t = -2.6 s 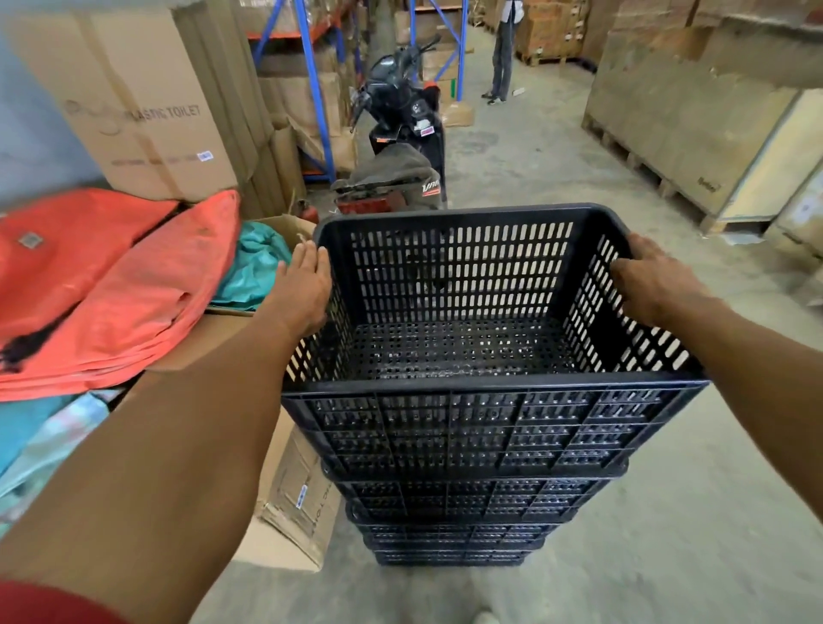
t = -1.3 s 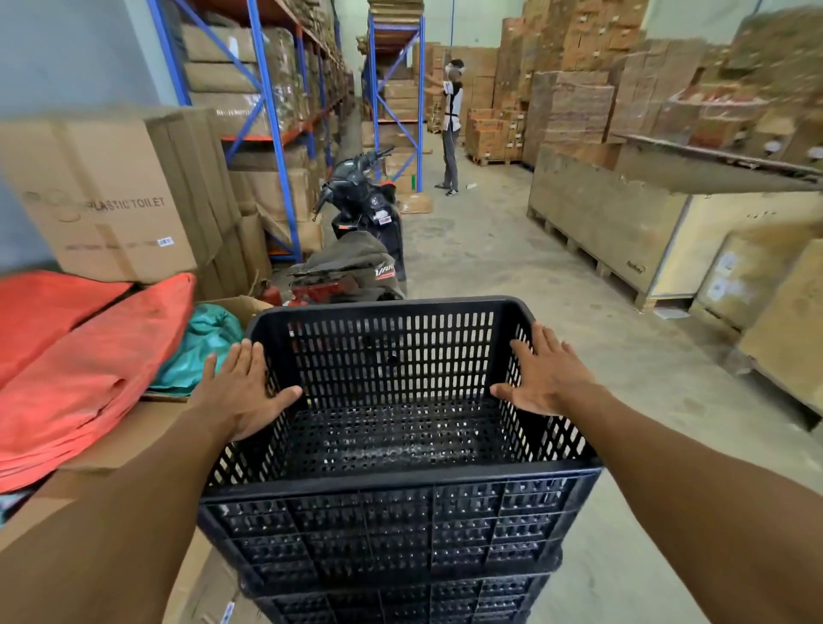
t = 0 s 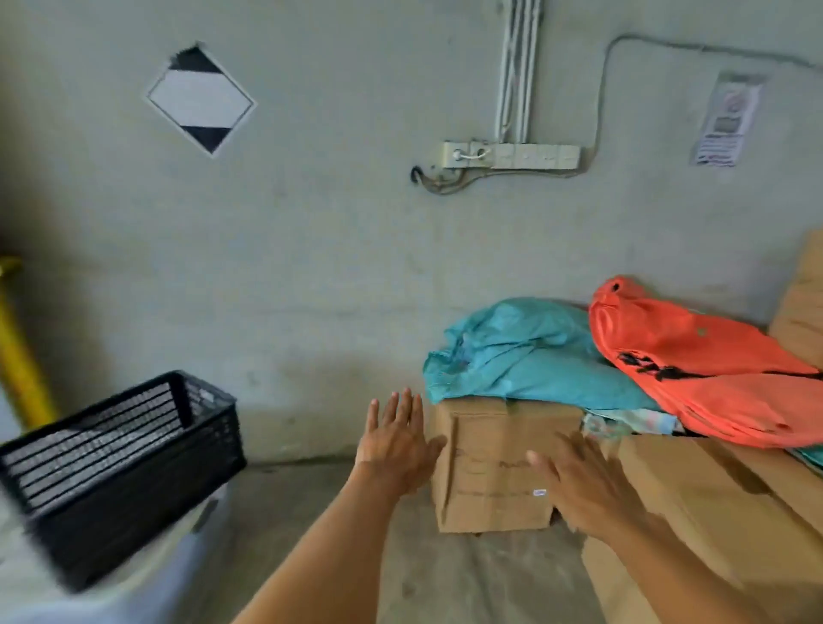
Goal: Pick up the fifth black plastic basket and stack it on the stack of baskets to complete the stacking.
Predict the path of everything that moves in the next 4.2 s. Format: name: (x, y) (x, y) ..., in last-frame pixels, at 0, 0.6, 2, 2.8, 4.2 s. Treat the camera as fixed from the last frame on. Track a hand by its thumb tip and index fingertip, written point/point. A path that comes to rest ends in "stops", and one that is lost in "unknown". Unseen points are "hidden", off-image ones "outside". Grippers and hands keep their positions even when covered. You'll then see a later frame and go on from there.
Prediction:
black plastic basket: (126, 476) (126, 476) (138, 470) (151, 411) outside
left hand: (439, 431)/(413, 387) (85, 422)/(45, 402) (6, 497)/outside (9, 409)/(20, 373) (592, 366)/(661, 319)
right hand: (532, 450)/(551, 437) (179, 387)/(218, 381) (209, 398)/(192, 388) (237, 359)/(225, 352) unknown

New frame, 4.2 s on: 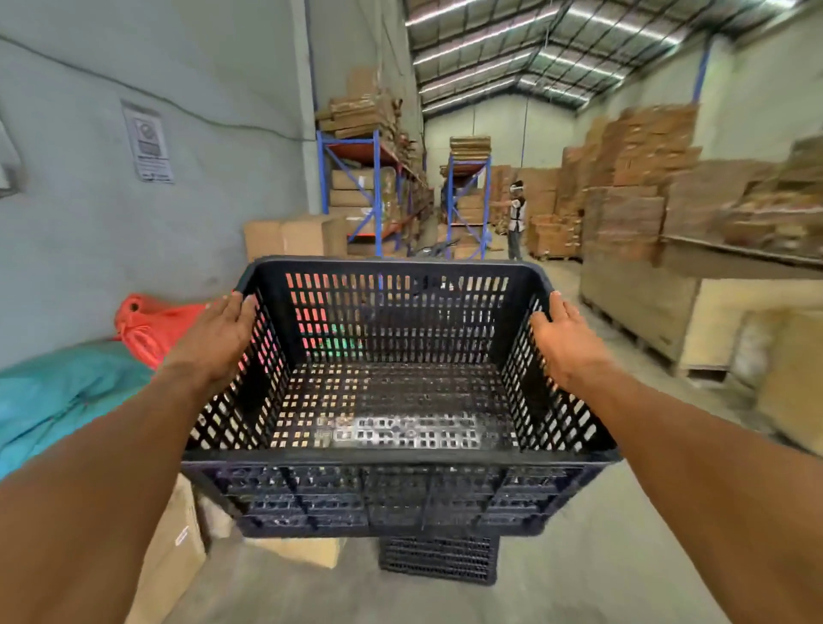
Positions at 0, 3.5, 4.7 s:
black plastic basket: (396, 399) (449, 287) (444, 287)
left hand: (222, 343)/(246, 293) (370, 245)/(372, 243) (398, 228)/(372, 228)
right hand: (560, 349)/(541, 313) (515, 244)/(509, 243) (489, 230)/(506, 227)

